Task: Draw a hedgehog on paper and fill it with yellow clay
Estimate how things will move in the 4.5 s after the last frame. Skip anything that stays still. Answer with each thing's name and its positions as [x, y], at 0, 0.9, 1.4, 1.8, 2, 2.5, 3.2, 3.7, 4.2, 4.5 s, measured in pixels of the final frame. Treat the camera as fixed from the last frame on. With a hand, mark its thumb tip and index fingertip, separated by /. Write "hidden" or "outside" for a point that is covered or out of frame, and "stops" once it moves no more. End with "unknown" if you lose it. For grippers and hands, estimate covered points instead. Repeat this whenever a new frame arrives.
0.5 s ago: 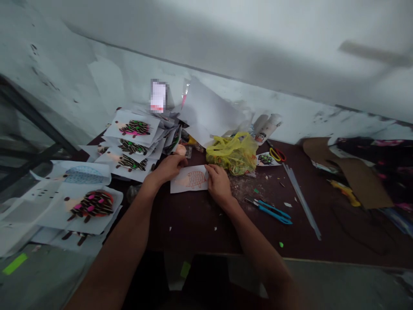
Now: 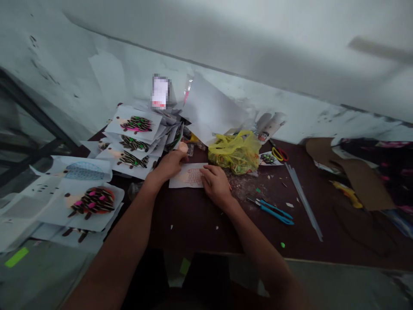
left hand: [180, 162]/[188, 162] [179, 170]/[189, 166] [180, 182]/[191, 169] [180, 181]/[192, 170] [178, 174]/[190, 167] [175, 167]/[187, 168] [173, 168]/[187, 167] [175, 167]/[185, 167] [173, 170]/[187, 165] [176, 174]/[188, 165]
right hand: [203, 176]/[197, 170] [185, 186]/[185, 179] [189, 183]/[186, 179] [185, 186]/[181, 177] [183, 187]/[180, 178] [180, 187]/[177, 178] [175, 186]/[175, 177] [176, 189]/[175, 180] [174, 190]/[175, 179] [175, 190]/[174, 176]

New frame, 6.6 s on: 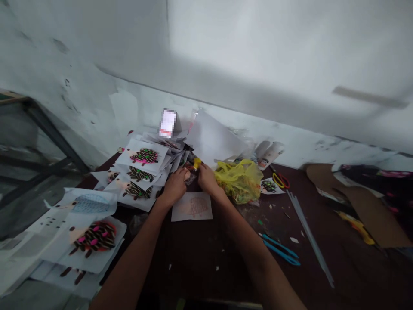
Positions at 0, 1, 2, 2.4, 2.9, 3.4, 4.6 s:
packet of yellow clay: [197, 164] [196, 165] [186, 173] [185, 174] [186, 172] [189, 173] [194, 183]
large white paper sheet: [214, 140] [214, 140] [212, 140] [212, 139] [217, 145] [204, 145] [203, 155]
small blank white paper: hidden hidden hidden hidden [202, 147] [205, 163] [201, 171]
left hand: [182, 180]/[190, 170] [181, 178]/[189, 171] [187, 177]/[189, 166] [185, 178]/[191, 167] [188, 177]/[190, 166] [188, 171]/[190, 166] [199, 184]/[197, 175]
right hand: [201, 173]/[197, 166] [196, 166]/[196, 160] [202, 168]/[201, 160] [210, 161]/[209, 160] [208, 146]/[203, 152] [212, 163]/[216, 158] [206, 181]/[206, 190]

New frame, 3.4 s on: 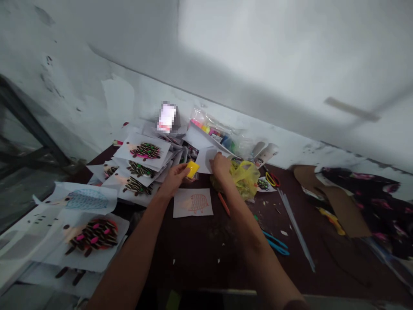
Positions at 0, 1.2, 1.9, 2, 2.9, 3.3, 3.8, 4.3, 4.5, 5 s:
packet of yellow clay: [192, 170] [198, 179] [197, 180] [197, 180] [204, 177] [202, 184] [206, 184] [199, 179] stops
large white paper sheet: [206, 142] [205, 152] stops
small blank white paper: [206, 160] [204, 168] stops
left hand: [191, 168]/[192, 163] [203, 181]/[200, 172] [205, 183]/[198, 176] [204, 182]/[198, 176] [206, 178]/[200, 178] [203, 178]/[200, 185] [206, 180]/[203, 186] [206, 178]/[197, 175] stops
right hand: [213, 161]/[216, 156] [210, 178]/[209, 187] [205, 182]/[206, 186] [206, 181]/[206, 185] [206, 180]/[207, 185] [203, 181]/[205, 184] [209, 182]/[210, 185] [208, 182]/[208, 181] [204, 182]/[203, 176] [200, 185]/[200, 177]

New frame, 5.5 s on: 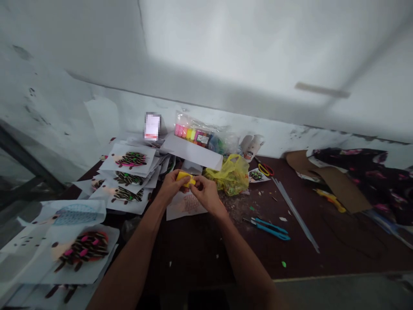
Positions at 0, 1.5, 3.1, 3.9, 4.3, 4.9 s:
packet of yellow clay: [186, 179] [193, 181] hidden [188, 171] stops
small piece of yellow clay: hidden [206, 171] [200, 182] [190, 200] stops
right hand: [190, 184]/[189, 183] [194, 181]/[204, 170] [198, 183]/[198, 184] [192, 199]/[189, 202] [190, 206]/[188, 204] [191, 203]/[188, 204]

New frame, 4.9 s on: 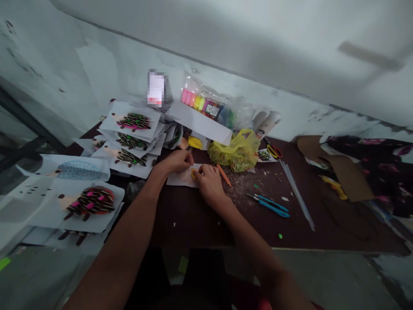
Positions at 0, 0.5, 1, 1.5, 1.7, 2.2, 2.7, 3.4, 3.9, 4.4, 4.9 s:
right hand: [197, 175]/[193, 176] [198, 177]/[193, 173] [197, 179]/[193, 177] [198, 180]/[192, 179] [194, 182]/[191, 181] [198, 181]/[192, 179] [194, 185]/[189, 183] [194, 187]/[184, 181] [193, 188]/[186, 183] [193, 188]/[188, 184] [195, 186]/[186, 181]

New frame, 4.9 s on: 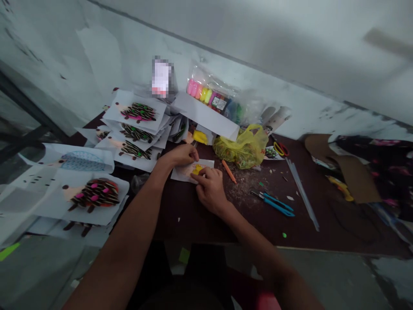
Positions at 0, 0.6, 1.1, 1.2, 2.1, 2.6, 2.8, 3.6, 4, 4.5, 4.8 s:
right hand: [200, 182]/[191, 177] [203, 183]/[198, 181] [202, 180]/[199, 180] [203, 180]/[199, 179] [197, 186]/[188, 178] [201, 183]/[192, 176] [207, 178]/[201, 171] [209, 179]/[204, 173] stops

